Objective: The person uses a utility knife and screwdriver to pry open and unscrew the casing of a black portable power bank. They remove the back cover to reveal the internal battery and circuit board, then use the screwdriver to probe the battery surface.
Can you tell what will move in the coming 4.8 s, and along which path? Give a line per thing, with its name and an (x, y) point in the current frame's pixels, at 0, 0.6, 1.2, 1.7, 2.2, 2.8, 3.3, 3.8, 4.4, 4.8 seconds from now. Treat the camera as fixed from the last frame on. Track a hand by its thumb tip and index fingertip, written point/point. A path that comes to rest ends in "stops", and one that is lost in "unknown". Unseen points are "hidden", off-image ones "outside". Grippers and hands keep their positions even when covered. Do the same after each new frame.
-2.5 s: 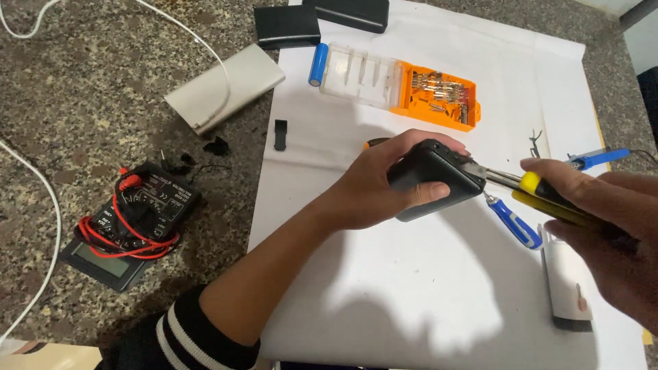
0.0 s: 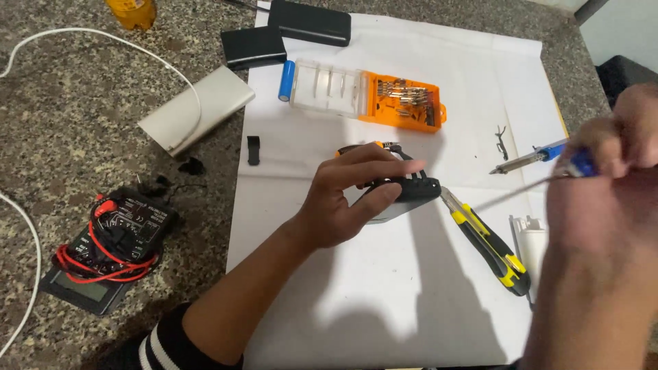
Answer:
blue-handled screwdriver: hidden (555, 173) (555, 177) (546, 166) (500, 121) (521, 139) (515, 147) (478, 148) (421, 140) (418, 141)
left hand: (395, 185)/(415, 162) (398, 180)/(417, 159) (399, 180)/(417, 163) (400, 183)/(419, 165) (403, 184)/(422, 167) (404, 188)/(431, 165) (402, 180)/(420, 174) (392, 176)/(425, 175) (399, 180)/(430, 178) (401, 181)/(432, 179)

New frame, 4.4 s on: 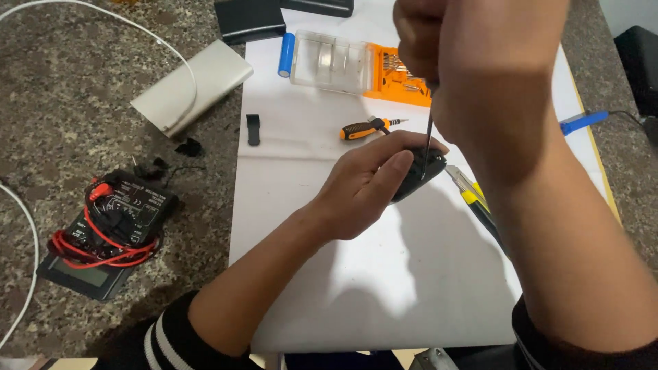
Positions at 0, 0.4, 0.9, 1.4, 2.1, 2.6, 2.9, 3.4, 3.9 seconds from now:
black power bank with built-in cables: (419, 173) (421, 174) (423, 176) (417, 171) (396, 160) (387, 172) (391, 168) (410, 165) (424, 181)
blue-handled screwdriver: (431, 108) (426, 110) (427, 106) (490, 97) (500, 198) (482, 218) (494, 208) (498, 133) (449, 109)
left hand: (407, 153)/(439, 151) (409, 154)/(442, 152) (411, 156)/(442, 155) (406, 152)/(438, 152) (384, 133)/(419, 132) (377, 132)/(416, 135) (378, 136)/(417, 136) (396, 151)/(430, 143) (410, 170)/(438, 157)
right hand: (441, 25)/(467, 21) (417, 23)/(448, 22) (423, 20)/(450, 17) (534, 10)/(559, 30) (616, 254)/(595, 281) (601, 319)/(567, 319) (609, 297)/(609, 302) (617, 23)/(621, 98) (461, 31)/(489, 35)

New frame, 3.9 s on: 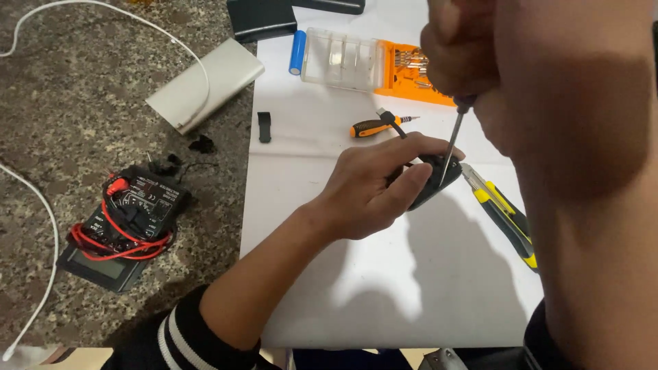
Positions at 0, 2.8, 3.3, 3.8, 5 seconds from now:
black power bank with built-in cables: (436, 179) (426, 166) (424, 166) (383, 184) (480, 259)
blue-handled screwdriver: (464, 105) hidden (575, 160) (548, 208) (638, 331)
left hand: (422, 168)/(451, 155) (425, 176)/(449, 163) (425, 174)/(447, 160) (356, 113)/(392, 102) (465, 312)/(490, 219)

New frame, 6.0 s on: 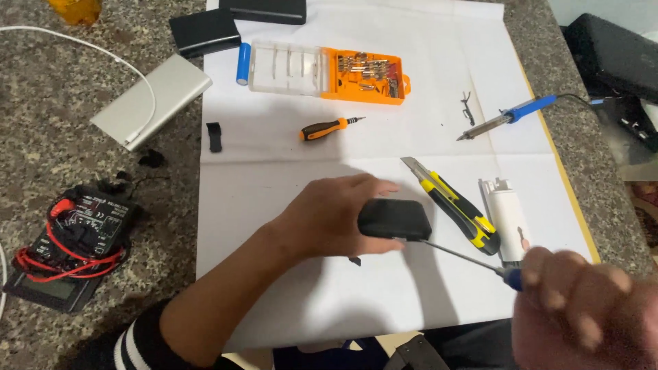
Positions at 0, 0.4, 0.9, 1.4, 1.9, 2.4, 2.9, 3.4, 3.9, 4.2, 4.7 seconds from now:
black power bank with built-in cables: (395, 220) (374, 212) (368, 198) stops
blue-handled screwdriver: (511, 276) (470, 245) (429, 176) (396, 167) (394, 170) (382, 167) (371, 162) (349, 166) (330, 195) (326, 209) (383, 163)
left hand: (394, 250)/(393, 198) (358, 230)/(377, 183) (336, 212)/(358, 198) (327, 210)/(341, 207) (326, 210)/(347, 207) (329, 211)/(348, 204) (329, 207)/(349, 206) (333, 209)/(361, 198) (330, 211)/(358, 198) (325, 203)/(320, 202) (330, 202)/(328, 207)
right hand: (628, 310)/(608, 342) (571, 249)/(544, 291) (520, 162)/(508, 186) (456, 129)/(462, 160) (457, 134)/(461, 165) (444, 126)/(447, 157) (434, 92)/(442, 149) (385, 100)/(416, 143) (334, 242)/(372, 256) (298, 279)/(355, 284) (429, 97)/(458, 141)

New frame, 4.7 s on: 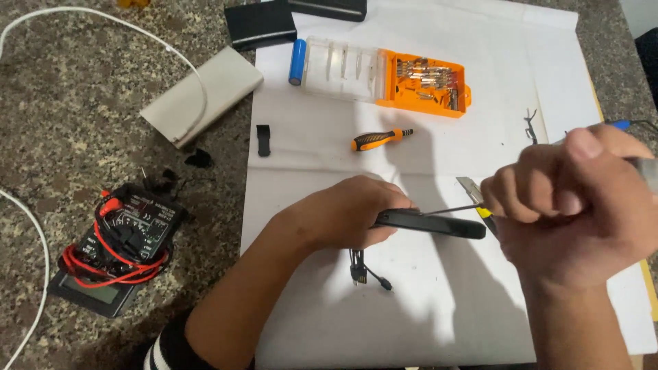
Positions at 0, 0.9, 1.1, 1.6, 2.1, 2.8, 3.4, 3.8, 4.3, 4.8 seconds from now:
black power bank with built-in cables: (431, 223) (429, 220) (431, 219) (429, 218) (430, 219) (428, 228) (426, 231) (428, 239) stops
blue-handled screwdriver: (481, 206) (447, 243) (510, 220) (474, 243) (517, 245) (540, 233) (493, 284) (470, 279) (423, 359) (436, 360)
left hand: (384, 222)/(384, 229) (380, 227)/(408, 221) (389, 222)/(400, 225) (385, 229)/(413, 219) (388, 230)/(414, 214) (379, 229)/(421, 219) (375, 234)/(420, 215) (417, 260)/(423, 220) (404, 264)/(427, 216) (409, 261)/(427, 212)
right hand: (570, 143)/(584, 193) (479, 315)/(492, 320) (611, 216)/(605, 251) (456, 311)/(512, 331) (574, 305)/(574, 338) (655, 199)/(646, 250) (461, 355)/outside (437, 352)/(462, 357) (387, 339)/(404, 335) (403, 349)/(417, 342)

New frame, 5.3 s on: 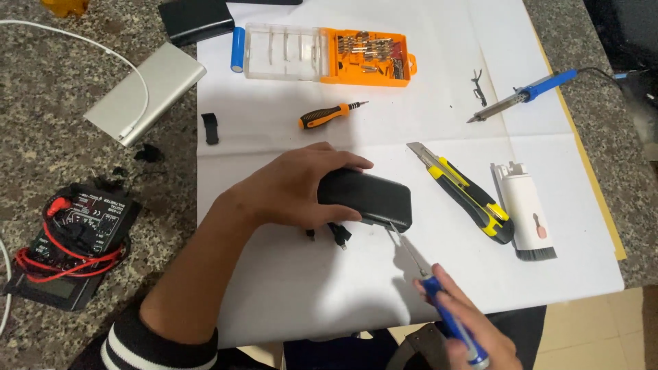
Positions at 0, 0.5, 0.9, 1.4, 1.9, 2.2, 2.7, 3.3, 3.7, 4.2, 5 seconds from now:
black power bank with built-in cables: (365, 198) (357, 197) (357, 200) (365, 196) (364, 188) (371, 189) (413, 269) (416, 283) (371, 271) (334, 254) (339, 257)
blue-handled screwdriver: (434, 290) (464, 272) (461, 262) (451, 258) (457, 266) (461, 266) (483, 270) (465, 283) (453, 287) (436, 295) (518, 226)
left hand: (354, 221)/(369, 171) (337, 215)/(361, 169) (336, 219)/(364, 173) (341, 211)/(377, 162) (390, 234)/(327, 148) (405, 225)/(339, 150) (432, 306)/(359, 192) (453, 320)/(385, 256) (375, 287)/(317, 245) (310, 258)/(279, 217) (309, 256)/(275, 226)
right hand: (441, 331)/(428, 298) (476, 300)/(466, 268) (469, 289)/(465, 257) (446, 265)/(439, 244) (444, 265)/(436, 246) (449, 266)/(440, 248) (429, 291)/(461, 231) (405, 289)/(452, 255) (415, 290)/(440, 252) (428, 316)/(427, 271) (558, 237)/(582, 214)

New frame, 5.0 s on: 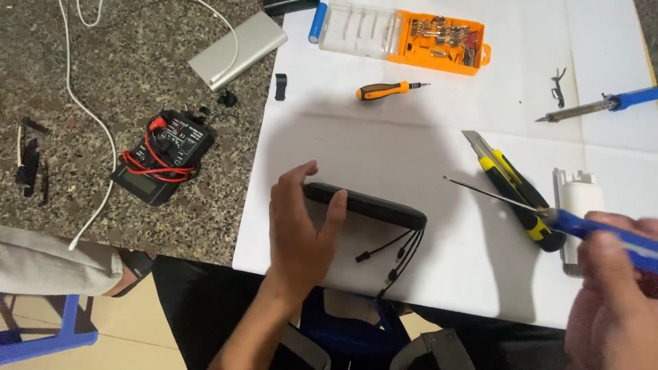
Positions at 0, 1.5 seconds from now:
black power bank with built-in cables: (366, 206) (382, 201)
blue-handled screwdriver: (563, 221) (535, 235)
left hand: (339, 196)/(315, 166) (406, 219)/(400, 186)
right hand: (607, 236)/(645, 220) (657, 262)/(626, 269)

